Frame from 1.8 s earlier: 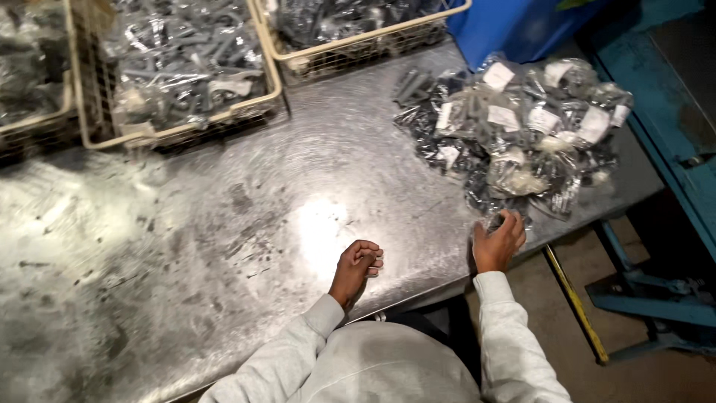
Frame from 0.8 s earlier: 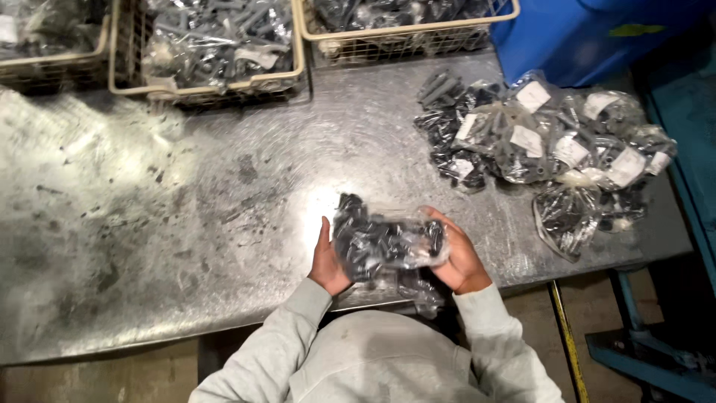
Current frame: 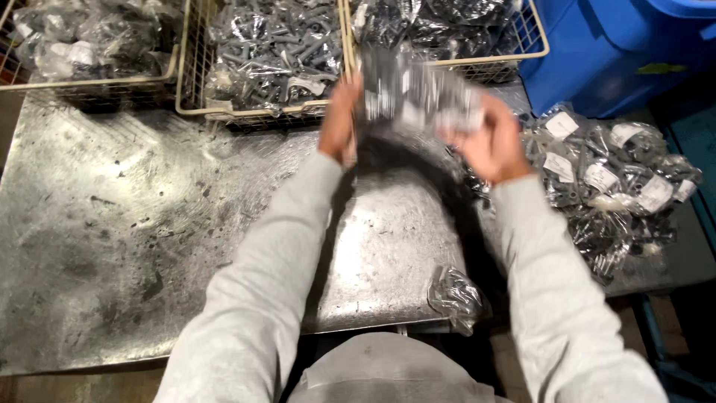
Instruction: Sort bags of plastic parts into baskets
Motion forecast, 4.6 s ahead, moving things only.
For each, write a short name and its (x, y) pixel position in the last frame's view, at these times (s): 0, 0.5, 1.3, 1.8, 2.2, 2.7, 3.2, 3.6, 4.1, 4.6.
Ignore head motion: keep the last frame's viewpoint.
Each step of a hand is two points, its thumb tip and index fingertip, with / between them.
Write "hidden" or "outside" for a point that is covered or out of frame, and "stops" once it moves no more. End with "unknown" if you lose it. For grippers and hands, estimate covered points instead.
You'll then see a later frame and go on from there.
large bag of black fittings: (414, 95) (406, 33) stops
small bag of gray fittings: (456, 297) (456, 297) (379, 258) (284, 252) hidden hidden hidden hidden hidden hidden
large bag of black fittings: (481, 174) (481, 174) (481, 174) (481, 174) (481, 174) (481, 174) (483, 174) (468, 177) (397, 248) (404, 241)
left hand: (353, 76)/(361, 65) (433, 253)/(420, 252) (363, 257)/(363, 238) (273, 237)/(279, 239) outside (337, 222)/(338, 218) (415, 246)/(418, 243) (410, 251)/(418, 256) (381, 230)/(418, 235) (365, 210)/(409, 206)
right hand: (476, 92)/(447, 79) (489, 251)/(493, 252) (402, 265)/(394, 254) (302, 236)/(305, 234) (173, 90)/(169, 59) (426, 210)/(425, 203) (488, 210)/(507, 186) (458, 228)/(459, 227) (434, 297)/(441, 297) (461, 244)/(433, 232)

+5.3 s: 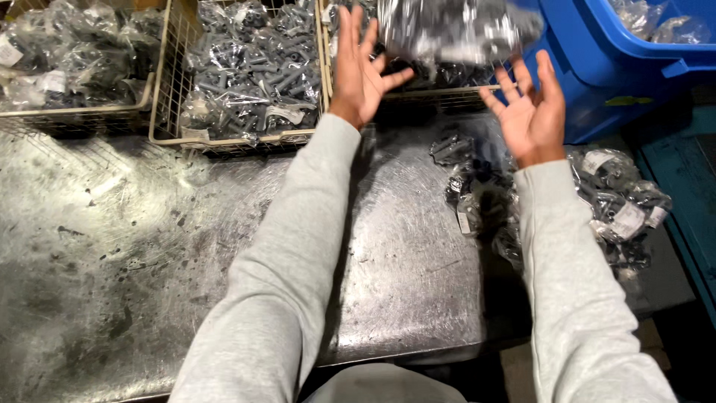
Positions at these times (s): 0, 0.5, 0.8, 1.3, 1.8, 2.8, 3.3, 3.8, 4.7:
large bag of black fittings: (459, 28) (442, 34) stops
labeled bag of gray fittings: (481, 213) (480, 210) (459, 222) (380, 247) (343, 264) (234, 274) hidden hidden hidden
bag of black fittings: (475, 179) (475, 179) (475, 179) (475, 179) (475, 179) (475, 179) (475, 179) (475, 179) (423, 215)
left hand: (340, 11)/(356, 6) (374, 192)/(388, 199) (389, 239)/(395, 242) (373, 253)/(359, 225) (339, 270)/(329, 247) (196, 266)/(214, 260) (67, 174)/(63, 150) (337, 260)/(338, 252) (360, 279)/(364, 272)
right hand: (546, 65)/(539, 50) (478, 215)/(491, 193) (461, 217)/(463, 217) (408, 234)/(418, 231) (376, 245)/(370, 236) (244, 255)/(251, 242) (235, 164)/(237, 154) (436, 257)/(438, 252) (430, 227)/(433, 219)

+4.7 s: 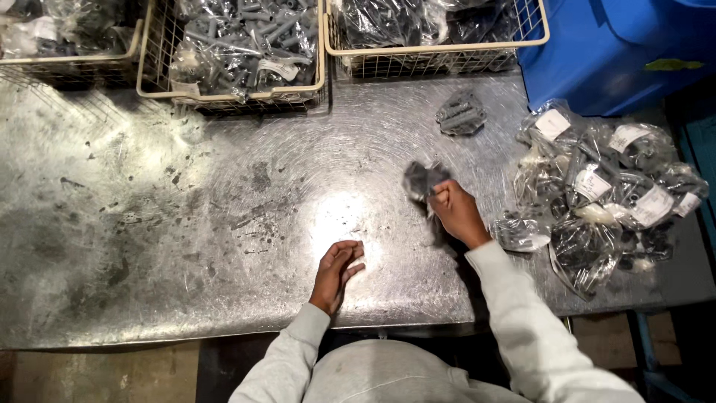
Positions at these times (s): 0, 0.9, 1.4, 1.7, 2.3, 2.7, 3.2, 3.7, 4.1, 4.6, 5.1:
bag of black fittings: (425, 188) (438, 227) (523, 14) stops
bag of gray tubes: (460, 114) (460, 114) (460, 114) (460, 114) (437, 159) (397, 228) (331, 254) (208, 115) hidden hidden hidden
labeled bag of gray elbows: (520, 232) (520, 232) (520, 232) (520, 232) (520, 232) (520, 232) (520, 232) (520, 232) (520, 232) (520, 236) (407, 234)
left hand: (350, 250)/(357, 243) (433, 175)/(409, 166) (406, 62)/(395, 55) (389, 196)/(385, 186) (373, 249)/(377, 247) (382, 236)/(376, 218) (306, 252)/(311, 239) (145, 136)/(162, 116) (238, 190)/(245, 177) (358, 244)/(365, 239) (362, 231)/(376, 229)
right hand: (430, 201)/(434, 193) (466, 211)/(452, 203) (531, 134)/(531, 133) (480, 166)/(493, 154) (439, 182)/(444, 177) (404, 264)/(410, 261) (350, 256)/(351, 242) (236, 123)/(246, 101) (355, 200)/(363, 178) (533, 237)/(557, 253) (420, 249)/(428, 233)

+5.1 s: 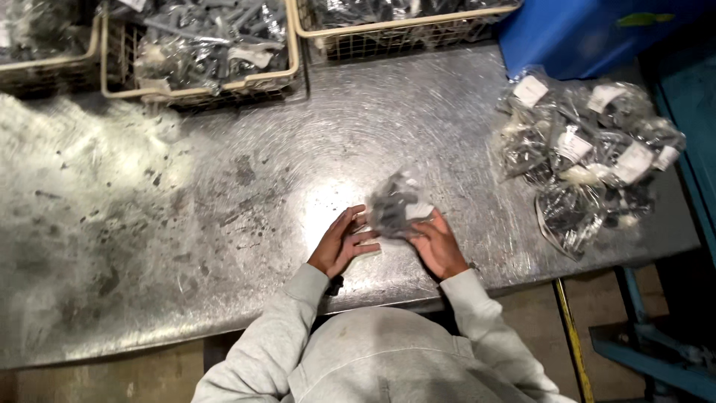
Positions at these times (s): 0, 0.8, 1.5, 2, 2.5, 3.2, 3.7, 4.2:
labeled bag of gray elbows: (397, 207) (279, 255) hidden hidden hidden hidden hidden hidden
black elbow fitting: (335, 287) (335, 287) (335, 287) (335, 287) (353, 269) hidden hidden hidden
left hand: (352, 210)/(366, 208) (268, 256)/(274, 248) outside (326, 284)/(333, 262) (359, 276)/(360, 259) (378, 241)/(379, 235) (390, 241)/(395, 236) (413, 248)/(419, 248)
right hand: (412, 223)/(418, 206) (324, 239)/(323, 236) (22, 38)/(28, 21) (365, 216)/(365, 219) (366, 270)/(363, 255) (480, 33)/(508, 11) (505, 209)/(509, 201) (548, 157)/(558, 160)

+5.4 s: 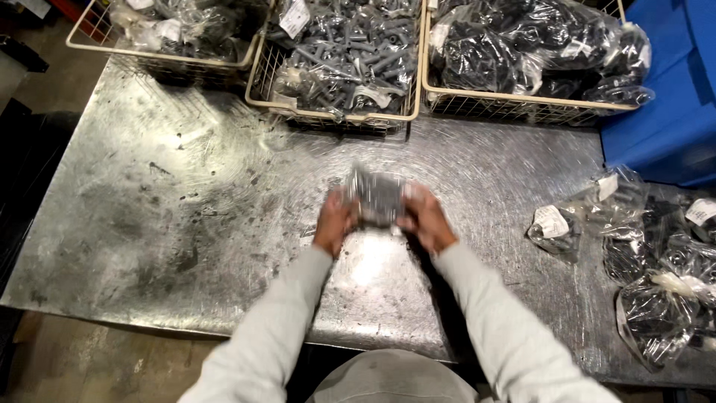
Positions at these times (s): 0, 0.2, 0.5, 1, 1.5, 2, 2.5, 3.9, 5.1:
labeled bag of gray tubes: (377, 197) (372, 47) (362, 18) (362, 18) hidden hidden hidden hidden hidden
small labeled bag of gray parts: (555, 229) (555, 229) (555, 229) (544, 231) (430, 259) (356, 258) (277, 229) hidden hidden
knotted bag of black fittings: (656, 320) (656, 320) (656, 320) (656, 320) (656, 320) (656, 320) hidden (627, 314) (488, 264)
left hand: (358, 198)/(345, 182) (328, 82)/(306, 56) (334, 135)/(342, 127) (412, 263)/(417, 259) (424, 270)/(407, 252) (343, 265)/(338, 248) (278, 220)/(275, 214) (555, 304)/(557, 301) (475, 245)/(494, 244)
right hand: (400, 194)/(404, 185) (446, 64)/(440, 56) (468, 172)/(477, 161) (532, 249)/(557, 232) (431, 278)/(439, 270) (382, 257)/(375, 248) (304, 211)/(310, 208) (626, 335)/(667, 354) (560, 297)/(527, 276)

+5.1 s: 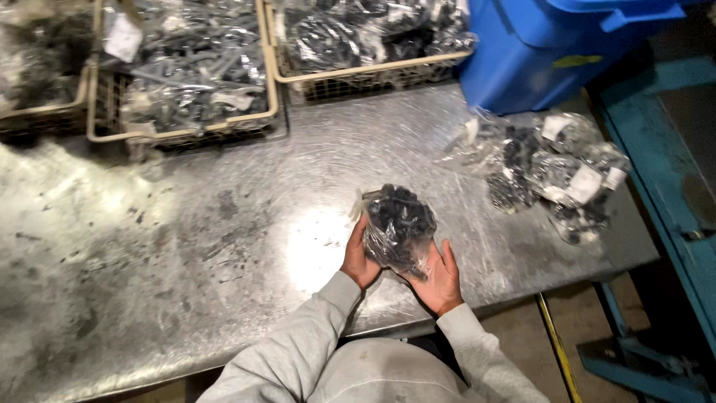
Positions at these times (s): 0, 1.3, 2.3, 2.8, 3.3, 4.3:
knotted bag of black fittings: (397, 227) (419, 6) hidden hidden hidden hidden
nearly empty clear plastic bag: (472, 148) (472, 148) (479, 198) (468, 201) (443, 182) (410, 245)
gray T-shaped fittings: hidden hidden (480, 132) (480, 132) (480, 132) (442, 156)
left hand: (366, 214)/(386, 208) (426, 147)/(423, 151) (488, 226)/(484, 221) (453, 180)/(452, 177) (448, 198)/(446, 195) (439, 267)/(444, 262)
right hand: (448, 237)/(420, 228) (470, 211)/(465, 205) (503, 196)/(475, 199) (494, 197)/(474, 194) (455, 195)/(440, 177) (454, 158)/(441, 142)

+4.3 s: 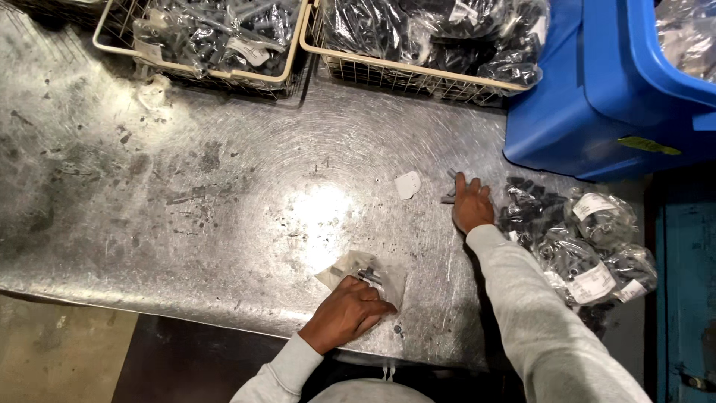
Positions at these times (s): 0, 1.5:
nearly empty clear plastic bag: (364, 280) (345, 301)
gray T-shaped fittings: (454, 190) (366, 288)
left hand: (386, 314)/(393, 312) (349, 314)/(351, 313)
right hand: (467, 197)/(460, 174) (375, 299)/(360, 284)

